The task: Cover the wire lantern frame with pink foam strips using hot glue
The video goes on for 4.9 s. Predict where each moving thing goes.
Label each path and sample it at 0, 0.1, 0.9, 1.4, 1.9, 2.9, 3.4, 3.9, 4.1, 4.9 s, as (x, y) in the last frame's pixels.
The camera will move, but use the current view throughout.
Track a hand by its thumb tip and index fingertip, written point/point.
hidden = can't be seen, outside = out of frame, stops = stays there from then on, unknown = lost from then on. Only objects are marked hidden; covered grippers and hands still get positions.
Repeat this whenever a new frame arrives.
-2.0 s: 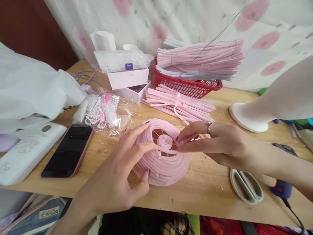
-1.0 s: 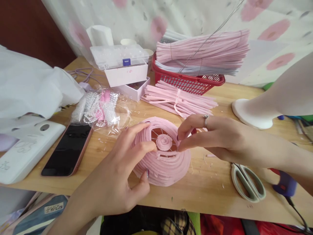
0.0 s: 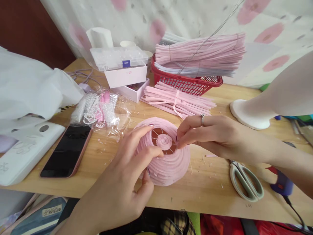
pink foam-wrapped wire lantern: (162, 154) (163, 154) (160, 173) (164, 180) (164, 177) (163, 162) (161, 160) (164, 161) stops
pink foam strip: (169, 155) (169, 155) (170, 179) (175, 180) (172, 171) (170, 159) (167, 154) (165, 154) (165, 154) (169, 156)
left hand: (141, 170)/(163, 157) (141, 170)/(163, 157) (155, 189)/(142, 139) (149, 169)/(161, 139) (138, 174)/(164, 166) (149, 172)/(163, 158) (147, 163)/(161, 153) (149, 157)/(152, 148) (148, 159)/(153, 150) (145, 162)/(158, 158)
right hand: (191, 136)/(177, 150) (193, 135)/(175, 151) (188, 171)/(177, 180) (195, 183)/(179, 182) (183, 171)/(181, 170) (191, 151)/(179, 155) (191, 144)/(174, 152) (201, 139)/(175, 146) (201, 141)/(174, 146) (183, 154)/(180, 150)

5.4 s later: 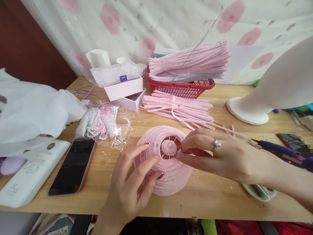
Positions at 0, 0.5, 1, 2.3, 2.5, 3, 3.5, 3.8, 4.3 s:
pink foam strip: (168, 161) (169, 160) (168, 159) (168, 161) (168, 161) (169, 161) (166, 161) (171, 154) (165, 159)
left hand: (150, 168)/(157, 158) (159, 167)/(161, 149) (155, 161)/(156, 149) (143, 145)/(149, 140) (151, 139)/(151, 130) (153, 140)/(152, 133) (150, 152)/(153, 151) (162, 150)/(171, 154) (138, 154)/(151, 155)
right hand: (183, 157)/(183, 154) (185, 155)/(181, 153) (183, 155)/(179, 154) (184, 159)/(181, 160) (182, 159)/(180, 158) (180, 159)/(182, 158) (194, 151)/(177, 155) (191, 147)/(175, 148) (198, 144)/(170, 154)

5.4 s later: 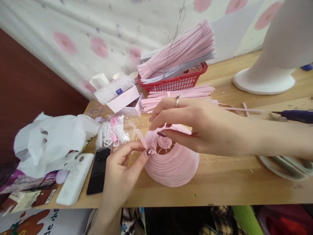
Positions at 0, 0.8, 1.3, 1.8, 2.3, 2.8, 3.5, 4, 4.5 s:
blue hot glue gun: (299, 116) (299, 116) outside (278, 145) (160, 152) (161, 153) (179, 153) (187, 155) (199, 151)
pink foam strip: (142, 139) (144, 142) (143, 145) (146, 144) stops

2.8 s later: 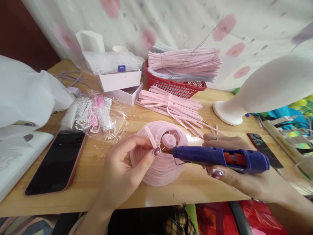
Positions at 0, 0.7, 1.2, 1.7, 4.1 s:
blue hot glue gun: hidden hidden hidden (238, 161) (255, 146)
pink foam strip: (151, 137) (151, 137) (150, 137) (150, 137) (175, 145)
left hand: (152, 149)/(153, 151) (152, 150)/(152, 151) (152, 149)/(153, 151) (153, 149)/(152, 151) (162, 151)/(164, 155)
right hand: (201, 170)/(212, 173) (213, 169)/(218, 169) (219, 172)/(217, 168) (218, 169)/(215, 165) unknown

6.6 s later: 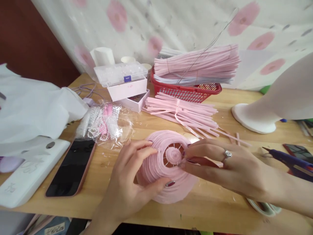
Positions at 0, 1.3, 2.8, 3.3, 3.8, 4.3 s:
pink foam-wrapped wire lantern: (168, 167) (170, 170) (172, 173) (168, 173) (169, 170) (169, 169)
left hand: (166, 173)/(158, 152) (162, 172)/(164, 155) (158, 175)/(160, 151) unknown
right hand: (189, 168)/(185, 161) (193, 166)/(183, 160) (206, 158)/(187, 159) (205, 156)/(186, 160) (207, 155)/(184, 162) (204, 156)/(186, 162)

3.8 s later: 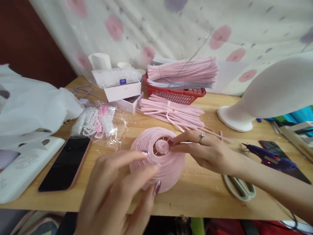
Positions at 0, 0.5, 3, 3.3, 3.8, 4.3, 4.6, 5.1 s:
pink foam-wrapped wire lantern: (158, 159) (158, 157) (155, 160) (153, 160) stops
blue hot glue gun: (270, 158) (270, 158) outside (246, 172) (207, 158) (206, 158) (208, 157) (209, 154)
pink foam strip: (163, 157) (163, 153) (164, 144) stops
left hand: (129, 197)/(131, 182) (148, 169)/(149, 150) (166, 138)/(165, 141) (166, 137)/(163, 142) (166, 137)/(164, 140) (167, 137)/(165, 141) (166, 137)/(169, 139) (166, 137)/(169, 139)
right hand: (189, 145)/(171, 150) (187, 145)/(171, 150) (284, 173)/(270, 173) (241, 181)/(227, 180) (206, 167)/(210, 170) (204, 166)/(212, 170) (202, 165)/(214, 167) (200, 160)/(211, 164)

